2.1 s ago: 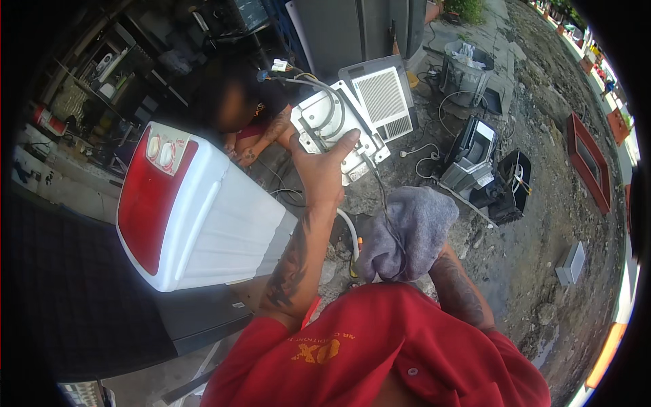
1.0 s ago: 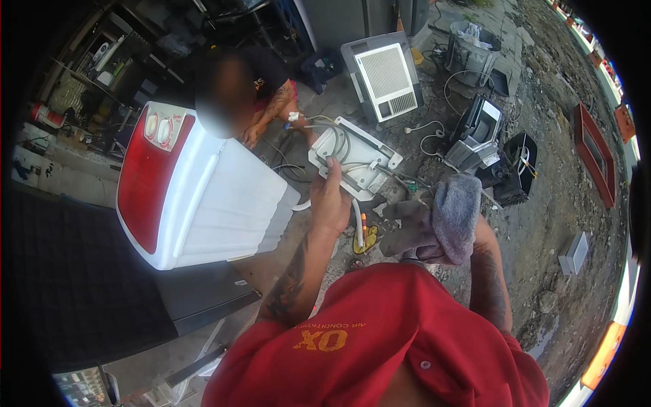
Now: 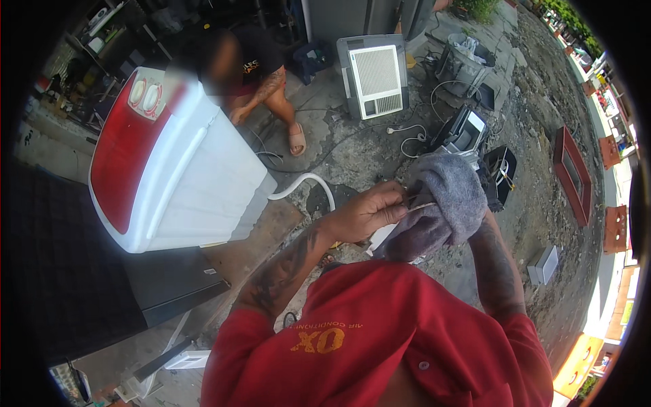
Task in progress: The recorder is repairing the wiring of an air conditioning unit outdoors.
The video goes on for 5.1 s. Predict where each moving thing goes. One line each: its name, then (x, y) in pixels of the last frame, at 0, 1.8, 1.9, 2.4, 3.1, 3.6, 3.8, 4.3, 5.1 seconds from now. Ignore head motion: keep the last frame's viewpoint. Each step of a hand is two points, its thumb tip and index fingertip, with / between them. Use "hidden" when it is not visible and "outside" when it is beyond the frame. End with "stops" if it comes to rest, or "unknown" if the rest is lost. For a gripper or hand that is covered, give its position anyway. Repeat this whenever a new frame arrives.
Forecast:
white control panel with attached wires: (381, 239) (360, 195) (393, 216) (368, 246) (392, 184) (422, 163) (436, 150) (432, 88) (409, 56)
grey cloth rag: (439, 206) (455, 235) (429, 222) (391, 233) (386, 194) (426, 187) (432, 221) (402, 255) (371, 261)
left hand: (406, 215)/(401, 216) (368, 145)/(362, 168) (416, 171)/(402, 181) (412, 209)/(403, 210) (423, 170)/(413, 179) (454, 166)/(441, 168) (469, 164)/(456, 164) (457, 92)/(449, 93) (437, 63)/(430, 61)
right hand: (428, 200)/(417, 175) (449, 219)/(459, 204) (449, 201)/(438, 192) (420, 201)/(413, 201) (425, 159)/(418, 156) (464, 174)/(462, 169) (473, 204)/(471, 199) (434, 256)/(426, 253) (408, 255)/(407, 250)

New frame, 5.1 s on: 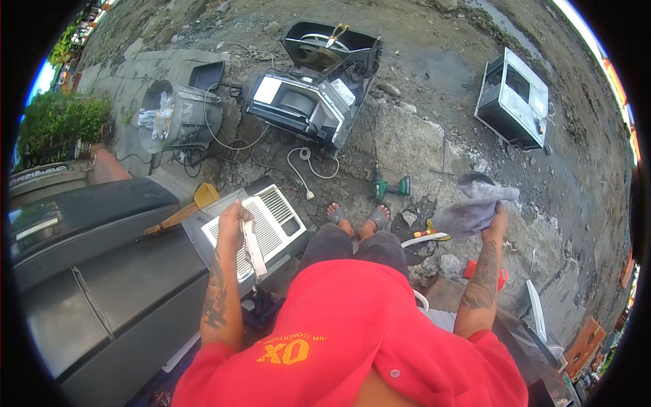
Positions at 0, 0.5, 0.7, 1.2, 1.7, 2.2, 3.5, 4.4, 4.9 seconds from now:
white control panel with attached wires: (253, 249) (285, 211) (302, 202) (308, 195) (316, 186) (317, 182) stops
grey cloth rag: (474, 207) (422, 195) stops
left hand: (238, 199)/(241, 212) (256, 190)/(263, 189) (273, 184)/(280, 182) (282, 188)/(287, 184) (292, 185)/(299, 187) (299, 182)/(304, 185) (338, 187)/(336, 184) (330, 186)/(330, 185) (331, 177)/(334, 175)
right hand: (499, 202)/(490, 197) (359, 285)/(360, 277) (359, 280)/(366, 290) (331, 225)/(340, 215) (331, 177)/(334, 181) (329, 171)/(329, 175) stops

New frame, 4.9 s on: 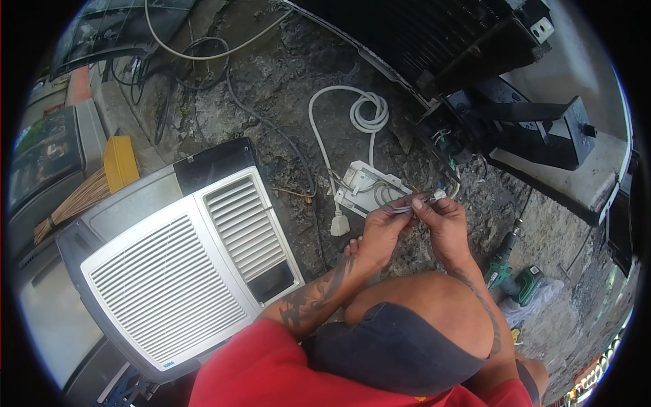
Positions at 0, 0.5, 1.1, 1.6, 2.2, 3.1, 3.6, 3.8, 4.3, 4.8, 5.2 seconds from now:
white control panel with attached wires: (372, 192) (385, 208) (376, 194) (366, 190) (380, 192) (378, 196) (371, 196) (373, 195) (374, 196) stops
left hand: (408, 207)/(416, 201) (403, 189)/(410, 162) (355, 137)/(357, 124) (439, 175)/(449, 165) (461, 201)/(472, 190) (422, 170)/(414, 159) (422, 156)/(420, 153) (420, 163)/(416, 161) (423, 155)/(421, 157) (425, 164)/(422, 160) (424, 156)/(422, 156)
right hand: (418, 202)/(415, 198) (423, 190)/(418, 184) (427, 196)/(425, 193) (420, 214)/(417, 207) (446, 199)/(437, 199) (415, 167)/(404, 166) (416, 168)/(403, 168) (413, 162)/(403, 164) (415, 161)/(413, 167) (423, 163)/(416, 160) (425, 161)/(420, 165)

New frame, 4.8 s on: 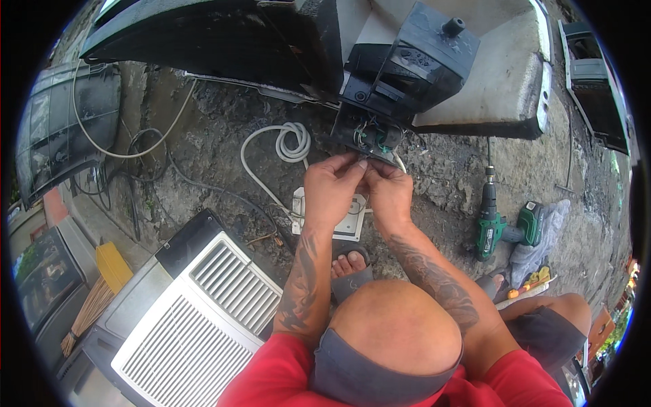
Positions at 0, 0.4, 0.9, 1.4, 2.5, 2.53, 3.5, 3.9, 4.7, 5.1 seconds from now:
white control panel with attached wires: (332, 215) (333, 214) (321, 216) (318, 215) (332, 216) (333, 215) (333, 215) (320, 214) (324, 216) (326, 215)
right hand: (362, 164)/(356, 164) (363, 161)/(361, 167) (403, 157)/(397, 152) (403, 156)/(401, 136) (398, 164)/(396, 139) (399, 164)/(397, 139) (402, 162)/(401, 135) (404, 161)/(402, 134) (403, 160)/(402, 135) (390, 146)/(379, 131)

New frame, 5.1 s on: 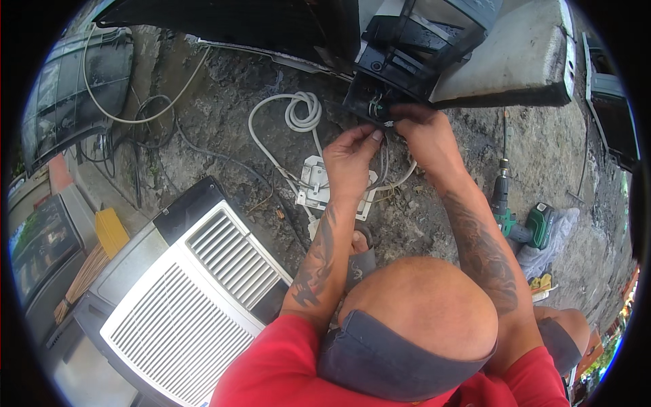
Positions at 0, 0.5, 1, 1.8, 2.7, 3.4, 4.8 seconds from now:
white control panel with attached wires: (332, 189) (336, 189) (336, 191) (338, 190) (395, 159) (372, 159) (372, 166)
left hand: (379, 135)/(376, 130) (372, 139)/(371, 128) (376, 141)/(372, 130) (383, 160)/(370, 139) (402, 152)/(399, 122) (420, 144)/(407, 114) (414, 145)/(412, 130)
right hand: (405, 124)/(394, 108) (397, 126)/(388, 112) (397, 129)/(389, 119) (392, 123)/(391, 117) (431, 148)/(434, 138) (460, 228)/(462, 219) (432, 126)/(437, 130)

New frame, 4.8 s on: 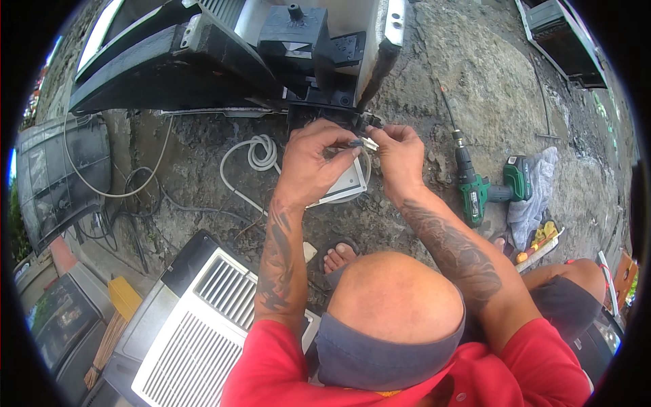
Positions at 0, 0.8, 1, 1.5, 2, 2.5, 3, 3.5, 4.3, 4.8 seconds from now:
left hand: (356, 150)/(350, 137) (328, 123)/(319, 113) (330, 124)/(327, 111) (321, 126)/(328, 109) (318, 128)/(330, 108) (318, 134)/(330, 108) (316, 132)/(322, 104) (320, 132)/(326, 107) (323, 140)/(327, 109) (335, 119)/(329, 114)
right hand: (371, 127)/(379, 129) (333, 138)/(350, 126) (333, 137)/(347, 124) (330, 137)/(345, 127) (339, 133)/(349, 126) (330, 136)/(348, 127) (327, 139)/(343, 130) stops

